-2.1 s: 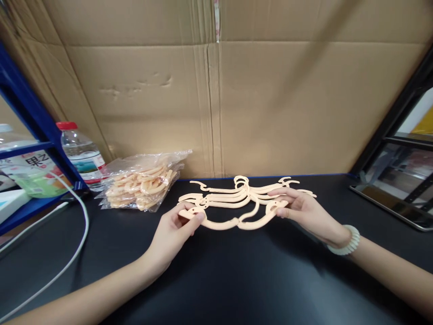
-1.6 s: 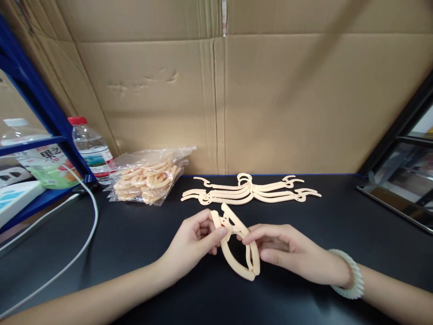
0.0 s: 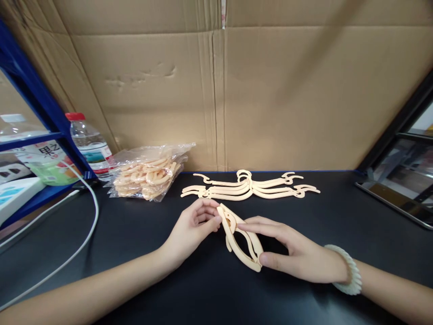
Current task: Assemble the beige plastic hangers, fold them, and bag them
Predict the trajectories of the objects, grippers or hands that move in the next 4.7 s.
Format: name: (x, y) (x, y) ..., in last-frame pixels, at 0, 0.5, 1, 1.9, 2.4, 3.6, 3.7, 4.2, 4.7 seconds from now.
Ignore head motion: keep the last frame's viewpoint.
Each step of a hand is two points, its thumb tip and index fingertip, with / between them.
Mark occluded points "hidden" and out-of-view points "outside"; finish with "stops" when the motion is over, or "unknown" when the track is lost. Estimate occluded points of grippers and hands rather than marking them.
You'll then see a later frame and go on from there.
beige folding plastic hanger: (241, 239) (238, 235) (228, 243) (237, 228) (241, 226) (238, 230) stops
left hand: (225, 216)/(220, 208) (224, 214)/(217, 210) (222, 215)/(217, 208) (225, 245)/(239, 222) (226, 245)/(241, 222) (219, 231)/(228, 217) (219, 231)/(227, 217) (218, 231)/(228, 218) (216, 229)/(224, 217)
right hand: (258, 262)/(237, 228) (262, 259)/(238, 223) (258, 279)/(232, 235) (259, 253)/(240, 223) (261, 249)/(242, 222) (270, 217)/(257, 203) (276, 206)/(266, 193) (276, 204)/(269, 199) (275, 198)/(275, 202)

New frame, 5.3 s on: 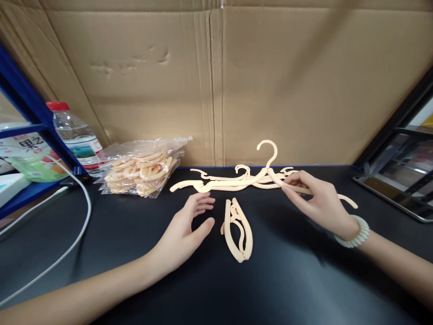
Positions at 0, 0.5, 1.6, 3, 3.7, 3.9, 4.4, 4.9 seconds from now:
beige folding plastic hanger: (267, 174) (250, 197) (247, 206) (246, 215) (242, 195) (242, 192) (238, 194) (240, 218)
left hand: (213, 216)/(212, 196) (206, 205)/(199, 187) (205, 206)/(210, 202) (203, 205)/(202, 207) (201, 201)/(190, 205) (200, 199)/(190, 204) (207, 202)/(193, 200) (219, 214)/(208, 213)
right hand: (284, 187)/(284, 187) (278, 206)/(274, 208) (277, 206)/(270, 205) (279, 200)/(269, 198) (285, 194)/(279, 197) (284, 198)/(277, 198) (284, 195)/(283, 179) (267, 229)/(252, 218)

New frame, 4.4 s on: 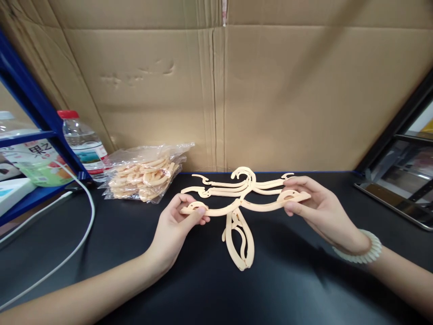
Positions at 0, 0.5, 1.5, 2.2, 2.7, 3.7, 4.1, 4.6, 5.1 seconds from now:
beige folding plastic hanger: (239, 239) (239, 239) (239, 239) hidden hidden (248, 236) (255, 223) stops
beige folding plastic hanger: (240, 201) (242, 225) (244, 236) (247, 246) (245, 252) (223, 232) (233, 222) (230, 224) (230, 224)
left hand: (210, 209)/(196, 206) (221, 220)/(210, 220) (226, 227)/(226, 228) (231, 227)/(229, 222) (231, 230)/(229, 223) (207, 264)/(238, 230) (228, 247)/(246, 225) (216, 219)/(224, 201) (212, 218)/(219, 205)
right hand: (285, 202)/(285, 186) (269, 236)/(254, 225) (272, 293)/(242, 235) (281, 277)/(248, 223) (281, 313)/(245, 236) (266, 285)/(238, 238) (264, 261)/(243, 223) (271, 204)/(259, 189) (271, 202)/(261, 195)

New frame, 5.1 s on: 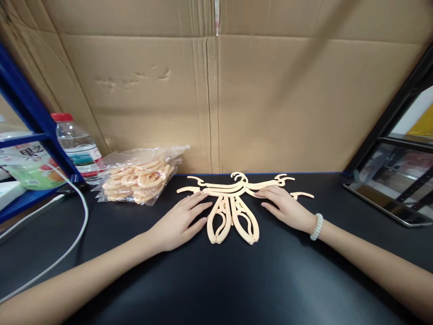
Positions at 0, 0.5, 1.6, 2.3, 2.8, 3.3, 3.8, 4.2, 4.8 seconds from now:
beige folding plastic hanger: (244, 189) (246, 188) (265, 176) (242, 193) (244, 189) (237, 192) (239, 199) (238, 199) (236, 191)
left hand: (205, 218)/(213, 206) (204, 219)/(215, 213) (189, 201)/(191, 192) (190, 197)/(175, 171) (204, 217)/(209, 189) (197, 206)/(205, 195) (197, 207)/(206, 197) (195, 205)/(204, 197) (196, 203)/(203, 196)
right hand: (263, 202)/(253, 196) (262, 198)/(260, 200) (279, 189)/(277, 184) (264, 210)/(257, 204) (265, 208)/(256, 200) (265, 206)/(258, 203) (270, 200)/(271, 199) (269, 202)/(264, 199) (268, 203)/(261, 196)

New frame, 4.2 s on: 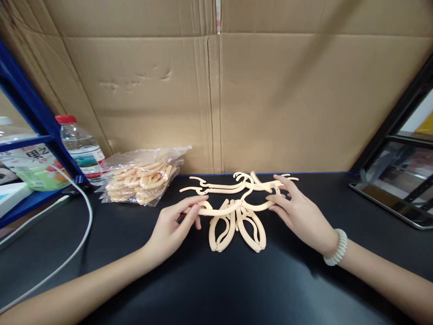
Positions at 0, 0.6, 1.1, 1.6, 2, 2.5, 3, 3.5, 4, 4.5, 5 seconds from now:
beige folding plastic hanger: (250, 227) (250, 227) (250, 227) (250, 227) (250, 227) (250, 227) (250, 227) (250, 227) (250, 227) (252, 219) (255, 206)
beige folding plastic hanger: (222, 227) (222, 227) (222, 227) (222, 227) (222, 227) (222, 227) (222, 227) (222, 227) (222, 227) (231, 223) (233, 211)
beige folding plastic hanger: (242, 201) (239, 193) (248, 211) (241, 243) (240, 234) (242, 238) (242, 245) (208, 225) (201, 227) (208, 223) (212, 211)
left hand: (198, 207)/(207, 199) (198, 205)/(205, 197) (207, 203)/(207, 200) (221, 215)/(218, 215) (225, 226)/(226, 216) (228, 229)/(227, 223) (231, 234)/(230, 229) (208, 206)/(203, 197) (205, 210)/(205, 203) (226, 252)/(231, 220) (235, 231)/(235, 207)
right hand: (273, 203)/(268, 200) (272, 204)/(264, 198) (284, 187)/(287, 191) (259, 252)/(238, 235) (259, 264)/(235, 224) (264, 271)/(239, 228) (265, 306)/(234, 235) (271, 238)/(253, 210) (264, 233)/(249, 220) (254, 283)/(233, 235) (251, 255)/(235, 219)

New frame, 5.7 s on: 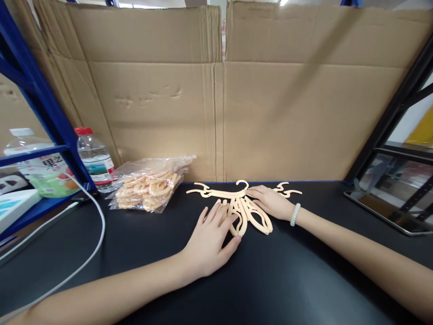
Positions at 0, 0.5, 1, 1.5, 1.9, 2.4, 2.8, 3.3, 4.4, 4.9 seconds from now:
beige folding plastic hanger: (245, 192) (247, 192) (262, 176) (279, 200) (269, 201) (266, 203) (265, 210) (264, 213) (239, 197) (242, 198)
left hand: (237, 237)/(239, 218) (236, 237)/(238, 221) (228, 236)/(236, 227) (209, 220)/(204, 207) (198, 211)/(192, 198) (196, 209)/(186, 198) (198, 211)/(190, 192) (214, 231)/(225, 213) (196, 215)/(202, 216) (199, 214)/(204, 216)
right hand: (254, 200)/(244, 193) (253, 196)/(254, 198) (267, 182)/(269, 182) (279, 206)/(272, 201) (276, 211)/(281, 221) (274, 213)/(280, 223) (271, 220)/(275, 230) (269, 226)/(263, 222) (291, 208)/(280, 204) (286, 212)/(276, 212)

